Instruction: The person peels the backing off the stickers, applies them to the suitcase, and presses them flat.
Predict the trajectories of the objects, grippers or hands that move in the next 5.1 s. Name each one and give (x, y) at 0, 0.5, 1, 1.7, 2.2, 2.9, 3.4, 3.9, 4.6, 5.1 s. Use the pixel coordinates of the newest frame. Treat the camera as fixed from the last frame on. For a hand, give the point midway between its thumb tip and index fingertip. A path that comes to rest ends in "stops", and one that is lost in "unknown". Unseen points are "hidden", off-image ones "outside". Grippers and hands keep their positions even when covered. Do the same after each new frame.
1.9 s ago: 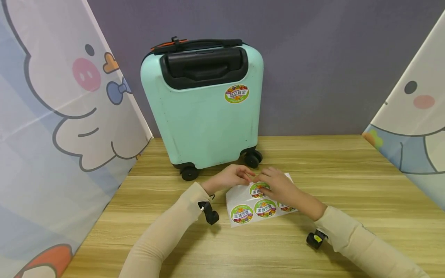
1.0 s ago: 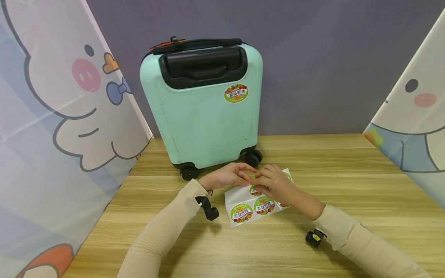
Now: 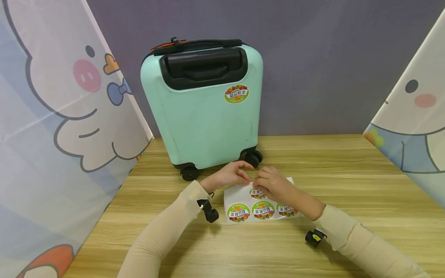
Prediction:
oval fruit sticker: (260, 192) (260, 193) (260, 194) (261, 194) (261, 196) (264, 192) (261, 188) (260, 183) (259, 175) (259, 172)
right hand: (256, 191) (257, 192) (260, 194) (260, 195) (263, 195) (266, 188) (267, 183) (268, 181) (269, 176) (269, 174)

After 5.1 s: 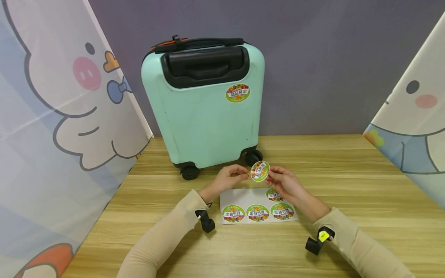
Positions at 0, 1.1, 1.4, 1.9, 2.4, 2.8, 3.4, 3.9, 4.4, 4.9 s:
oval fruit sticker: (260, 171) (257, 169) (255, 167) (251, 160) (248, 153) (245, 148) (244, 142) (244, 136) (243, 131) (242, 127)
left hand: (249, 177) (248, 172) (246, 169) (242, 161) (238, 154) (236, 148) (234, 142) (233, 136) (230, 133) (229, 130)
right hand: (270, 174) (266, 174) (264, 172) (260, 166) (259, 161) (255, 158) (254, 153) (255, 146) (255, 142) (255, 139)

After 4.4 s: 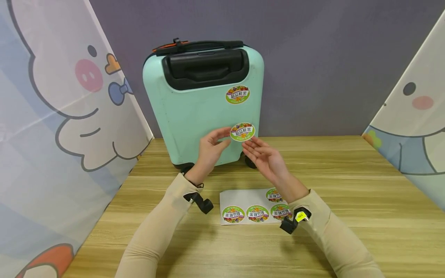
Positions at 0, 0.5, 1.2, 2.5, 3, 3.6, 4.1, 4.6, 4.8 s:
oval fruit sticker: (243, 132) (242, 128) (243, 127) (241, 119) stops
left hand: (230, 134) (229, 131) (230, 130) (231, 118) (229, 115) (228, 117) (227, 119) stops
right hand: (254, 143) (255, 140) (251, 132) (249, 124) (248, 122) (247, 121) stops

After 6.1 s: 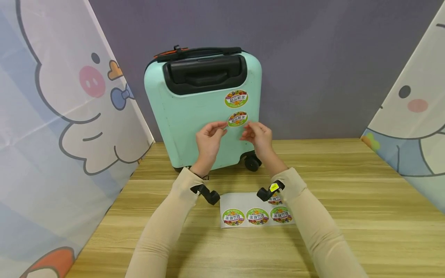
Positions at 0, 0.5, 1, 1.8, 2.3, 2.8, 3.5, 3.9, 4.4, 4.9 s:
left hand: (223, 124) (223, 124) (221, 122) (220, 125) (222, 126) (222, 128) (226, 133) (237, 146) (248, 164) (259, 185)
right hand: (247, 123) (255, 111) (256, 111) (250, 109) (237, 115) (245, 120) (253, 125) (260, 138) (265, 156) (269, 169)

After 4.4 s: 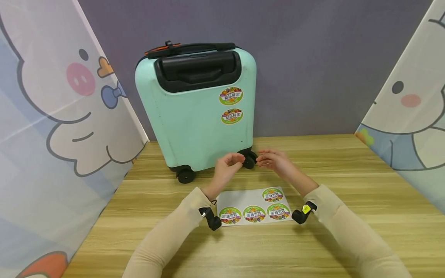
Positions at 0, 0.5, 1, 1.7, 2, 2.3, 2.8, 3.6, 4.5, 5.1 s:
white sticker backing sheet: (254, 206) (254, 206) (254, 206) (254, 207) (253, 206) (247, 206) (245, 204) (239, 198) (238, 199) (237, 202)
oval fruit sticker: (273, 195) (273, 195) (273, 195) (270, 193) (270, 194) (270, 198) (269, 197) (262, 188) (260, 189) (259, 191)
left hand: (243, 162) (255, 183) (257, 194) (258, 196) (258, 196) (256, 193) (254, 190) (253, 180) stops
right hand: (261, 154) (265, 167) (269, 174) (270, 184) (271, 189) (269, 191) (269, 192) (261, 184) (256, 187) (256, 189)

